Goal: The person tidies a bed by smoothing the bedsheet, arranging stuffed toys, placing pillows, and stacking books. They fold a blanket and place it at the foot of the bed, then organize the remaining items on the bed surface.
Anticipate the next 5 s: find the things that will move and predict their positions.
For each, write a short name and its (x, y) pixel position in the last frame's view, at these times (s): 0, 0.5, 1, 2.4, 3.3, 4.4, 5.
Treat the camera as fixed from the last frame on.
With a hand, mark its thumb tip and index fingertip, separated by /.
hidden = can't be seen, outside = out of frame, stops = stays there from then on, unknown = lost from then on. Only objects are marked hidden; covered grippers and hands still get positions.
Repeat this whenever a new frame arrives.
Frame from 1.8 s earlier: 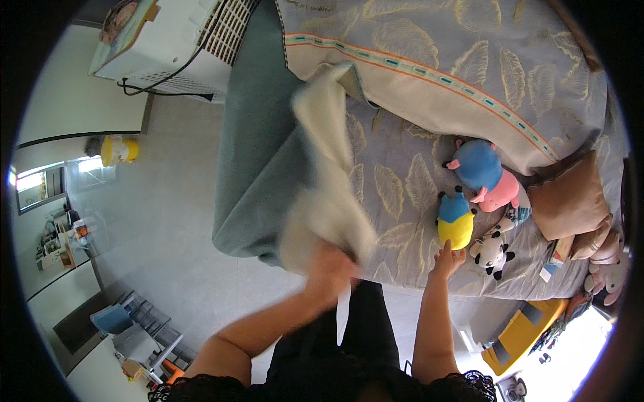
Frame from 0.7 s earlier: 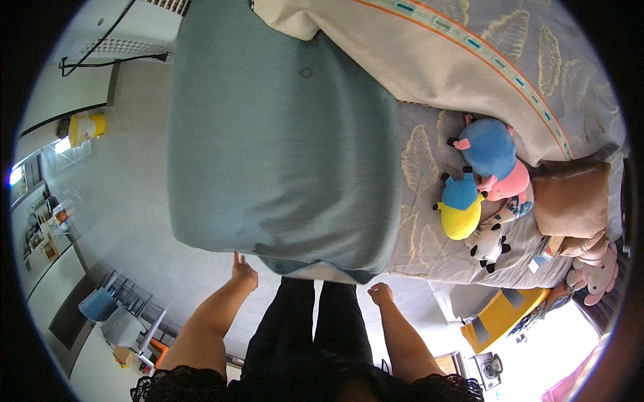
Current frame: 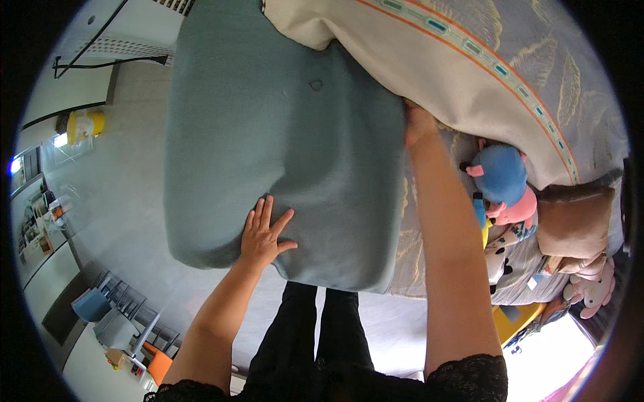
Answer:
teal green blanket: (285, 159) (287, 165) (287, 169) (290, 153) (290, 146) (261, 140) (274, 156)
left hand: (296, 245)/(292, 210) (297, 253)/(291, 217) (297, 255)/(291, 220) (216, 246)/(215, 244) (271, 216)/(277, 190) (265, 159)/(275, 142) (184, 192)/(173, 182)
right hand: (411, 86)/(406, 84) (392, 102)/(405, 89) (371, 96)/(383, 77) (262, 270)/(265, 256) (276, 215)/(271, 189) (368, 217)/(388, 202) (377, 224)/(397, 210)

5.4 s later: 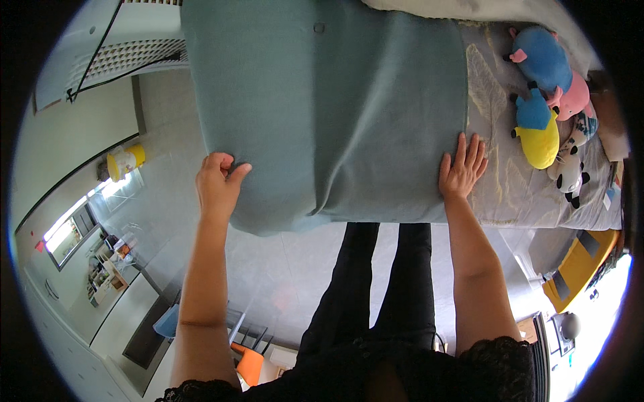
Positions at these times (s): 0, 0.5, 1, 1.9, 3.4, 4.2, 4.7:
teal green blanket: (327, 116) (336, 120) (339, 106) (327, 116) (340, 99) stops
left hand: (242, 164)/(230, 164) (245, 158)/(235, 160) (372, 191)/(363, 158) (287, 293)/(276, 283) (291, 263)/(278, 242) (315, 191)/(306, 168) (385, 181)/(373, 155)
right hand: (448, 152)/(464, 134) (460, 170)/(463, 174) (410, 152)/(423, 120) (326, 212)/(319, 200) (417, 312)/(414, 313) (478, 280)/(480, 269) (547, 197)/(549, 182)

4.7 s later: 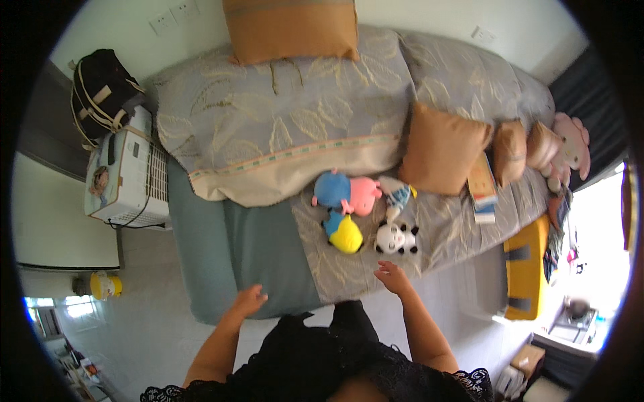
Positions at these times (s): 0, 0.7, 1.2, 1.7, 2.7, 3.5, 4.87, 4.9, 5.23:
tan square pillow: (292, 28) (293, 9) (240, 229) (247, 230) (270, 192) stops
pink and blue pig plush: (345, 192) (345, 192) (345, 192) (345, 192) (345, 192) (370, 220) (305, 23) (308, 26) (302, 11)
left hand: (266, 298)/(260, 288) (282, 359)/(275, 350) (172, 237)/(180, 237) (187, 256)/(205, 259) (246, 247)/(243, 254) (346, 242)/(343, 210) (305, 66)/(282, 60) (307, 72)/(285, 65) (309, 74)/(288, 63)
right hand: (375, 271)/(380, 262) (338, 22)/(348, 23) (300, 289)/(292, 283) (293, 233)/(297, 210) (323, 223)/(333, 192) (393, 226)/(397, 217) (313, 41)/(331, 23) (313, 44)/(332, 27) (311, 29)/(326, 11)

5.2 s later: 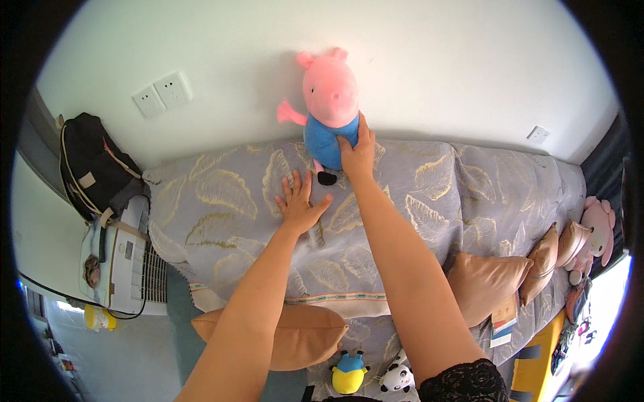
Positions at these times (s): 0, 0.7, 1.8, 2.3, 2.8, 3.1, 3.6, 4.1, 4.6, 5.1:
pink and blue pig plush: (330, 114) (268, 143) (268, 143) (268, 143) (268, 143) (268, 143) (268, 143) (268, 143) (268, 143) (259, 151)
yellow minion plush: (348, 374) (348, 374) (374, 389) outside (462, 357) (479, 293) (486, 201) (450, 126) (460, 135) (460, 135)
left hand: (333, 200)/(308, 174) (325, 205)/(300, 186) (366, 382)/(372, 381) outside (454, 368)/(436, 341) (469, 310)/(441, 285) (470, 229)/(455, 197) unknown
right hand: (341, 137)/(363, 110) (372, 401)/(390, 386) outside/(408, 384) outside (440, 377)/(486, 339) (455, 317)/(499, 281) (472, 221)/(502, 199) (438, 144)/(467, 126) (396, 181)/(393, 165) (395, 191)/(393, 177)

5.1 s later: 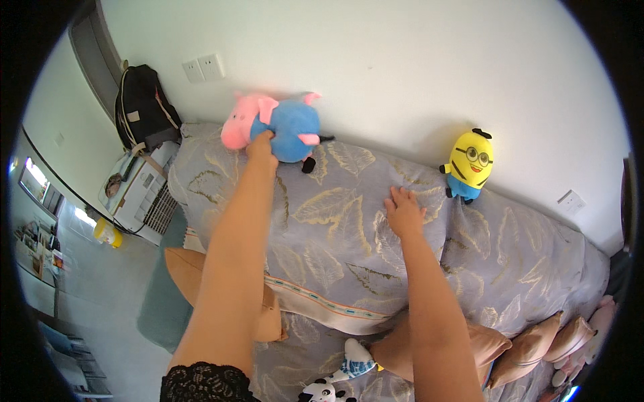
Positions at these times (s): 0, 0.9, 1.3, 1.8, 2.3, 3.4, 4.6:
pink and blue pig plush: (274, 128) (380, 112) (384, 123) stops
panda plush: (325, 393) (325, 393) (325, 393) (325, 393) (334, 397) outside outside
white and blue goose plush: (357, 361) (357, 361) (357, 361) (357, 361) (357, 361) (440, 397) outside
left hand: (272, 127)/(265, 128) (388, 159)/(350, 116) (335, 375)/(322, 348) (309, 398)/(305, 385) (313, 401)/(323, 391) (384, 398)/(383, 382) (456, 401)/(448, 389)
right hand: (388, 201)/(394, 189) (386, 198)/(392, 183) (397, 211)/(398, 191) outside (350, 369)/(340, 359) outside/(434, 395) (469, 392)/(460, 379)

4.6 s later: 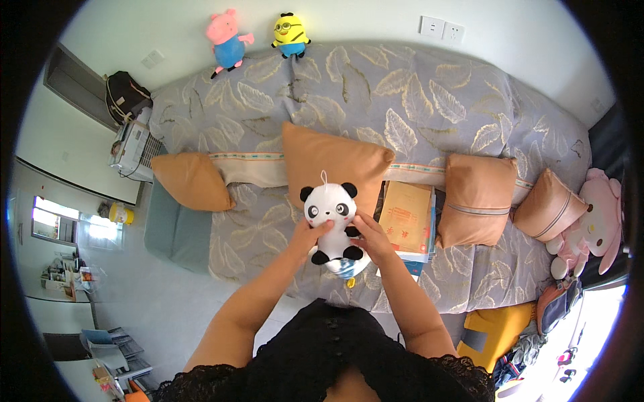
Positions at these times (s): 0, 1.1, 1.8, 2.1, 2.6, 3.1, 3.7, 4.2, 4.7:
panda plush: (332, 221) (375, 34) (366, 28) stops
white and blue goose plush: (348, 266) (348, 266) (348, 266) (348, 266) (335, 310) (336, 267) (329, 193) (388, 152) (443, 68)
left hand: (331, 221)/(328, 213) (370, 89)/(364, 64) (372, 103)/(368, 79) (356, 100)/(354, 92) (328, 304)/(327, 317) (340, 268)/(337, 265) (341, 210)/(340, 193) (372, 212)/(359, 166) (365, 212)/(349, 178)
right hand: (355, 219)/(352, 212) (381, 46)/(388, 44) (395, 66)/(415, 63) (366, 243)/(381, 230) (362, 292)/(368, 283) (354, 288)/(367, 271) (325, 247)/(347, 220) (374, 192)/(395, 181) (429, 93)/(446, 93)

